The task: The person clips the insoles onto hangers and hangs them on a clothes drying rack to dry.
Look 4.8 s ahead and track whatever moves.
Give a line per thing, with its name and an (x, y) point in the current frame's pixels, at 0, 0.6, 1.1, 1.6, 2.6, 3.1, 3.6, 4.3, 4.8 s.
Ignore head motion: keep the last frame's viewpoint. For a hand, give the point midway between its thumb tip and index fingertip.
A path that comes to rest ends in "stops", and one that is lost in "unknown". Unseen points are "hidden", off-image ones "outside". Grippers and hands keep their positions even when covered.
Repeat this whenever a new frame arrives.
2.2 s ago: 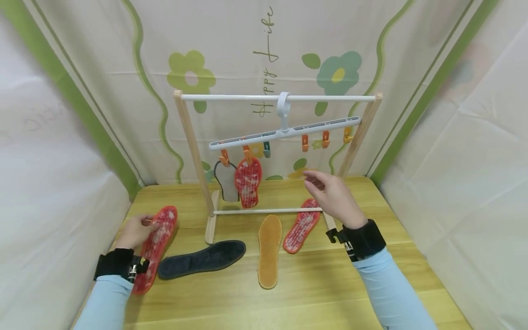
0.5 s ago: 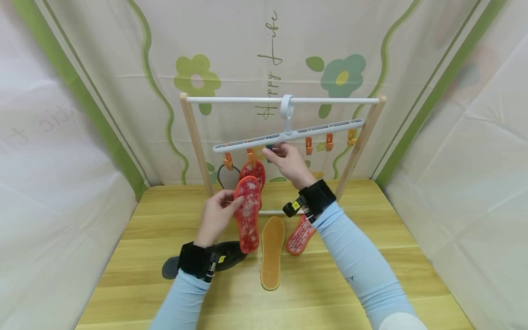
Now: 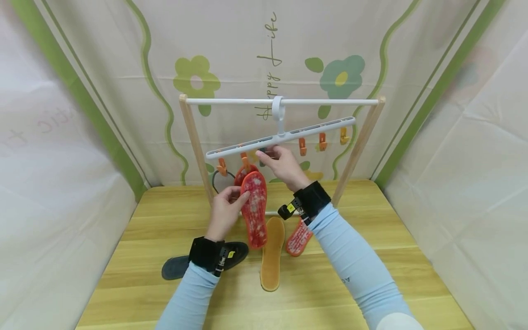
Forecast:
red patterned insole: (255, 209) (255, 207) (257, 207) (260, 206) (264, 203) (264, 199) (262, 194) (263, 189) (263, 188)
left hand: (247, 191) (247, 190) (249, 190) (251, 189) (254, 182) stops
right hand: (257, 153) (252, 153) (253, 152) (254, 152) (253, 152) (252, 150) (251, 151) (256, 152) (272, 156)

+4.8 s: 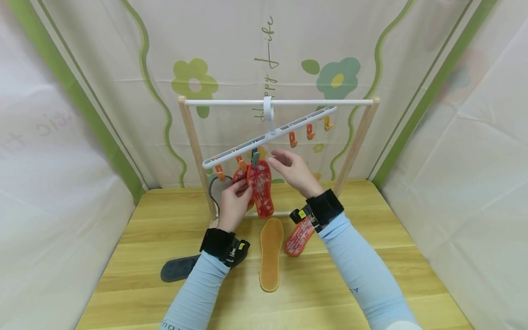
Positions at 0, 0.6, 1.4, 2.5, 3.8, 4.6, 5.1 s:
black and gray insole: (192, 265) (192, 265) (192, 265) (192, 265) (207, 259) (226, 251) (234, 251)
left hand: (249, 183) (246, 189) (218, 232) (206, 265) (229, 263) (226, 254) (231, 243)
right hand: (270, 156) (296, 186) (314, 225) (329, 248) (331, 251) (330, 241) (327, 209)

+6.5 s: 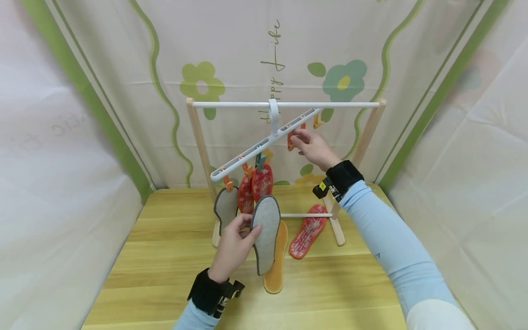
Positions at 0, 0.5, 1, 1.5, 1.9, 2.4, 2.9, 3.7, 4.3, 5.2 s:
black and gray insole: hidden (272, 219) (276, 210) (271, 203) (270, 202) (274, 200) (275, 199) (277, 195) (275, 191) (278, 185)
white clip hanger: hidden (271, 138) (268, 139) (260, 141) stops

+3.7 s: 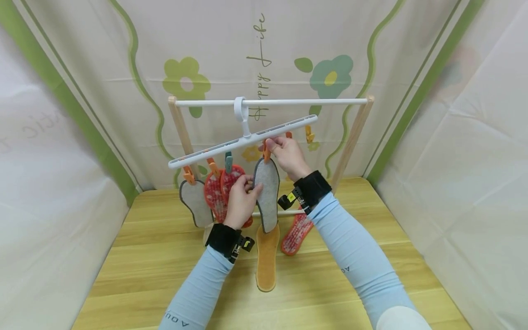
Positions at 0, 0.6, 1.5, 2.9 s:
black and gray insole: (266, 193) (264, 189) (267, 183) (267, 172)
left hand: (259, 182) (256, 178) (253, 181) (247, 197)
right hand: (264, 141) (262, 142) (264, 146) (280, 151)

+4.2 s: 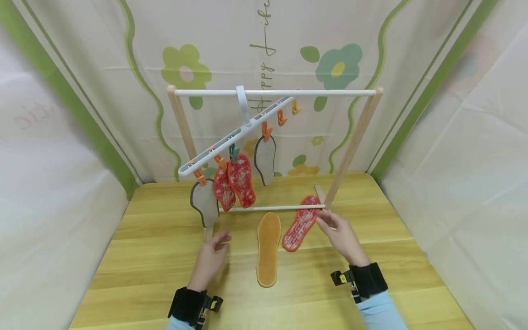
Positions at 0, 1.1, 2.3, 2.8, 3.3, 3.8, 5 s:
orange insole: (268, 249) (268, 249) (269, 250) (268, 249) (268, 239) (266, 235) (261, 236)

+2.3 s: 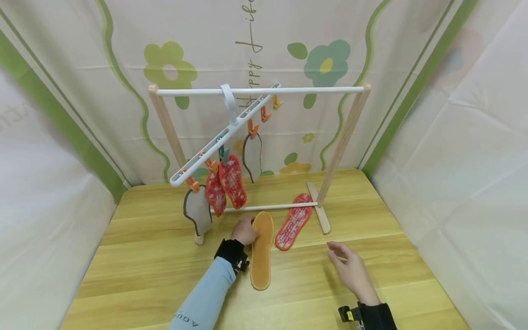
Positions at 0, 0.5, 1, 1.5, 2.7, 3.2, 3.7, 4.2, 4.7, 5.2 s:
orange insole: (262, 250) (261, 250) (260, 240) (257, 236) (252, 237) (255, 238) (259, 235) (266, 224) (275, 209) (279, 198)
left hand: (256, 230) (257, 231) (251, 227) (246, 223) (245, 226) (248, 226) (253, 223) (260, 210) (269, 195) (273, 183)
right hand: (329, 249) (328, 248) (322, 226) (302, 167) (263, 109) (265, 117) (270, 124) (274, 129) (274, 130) (273, 137)

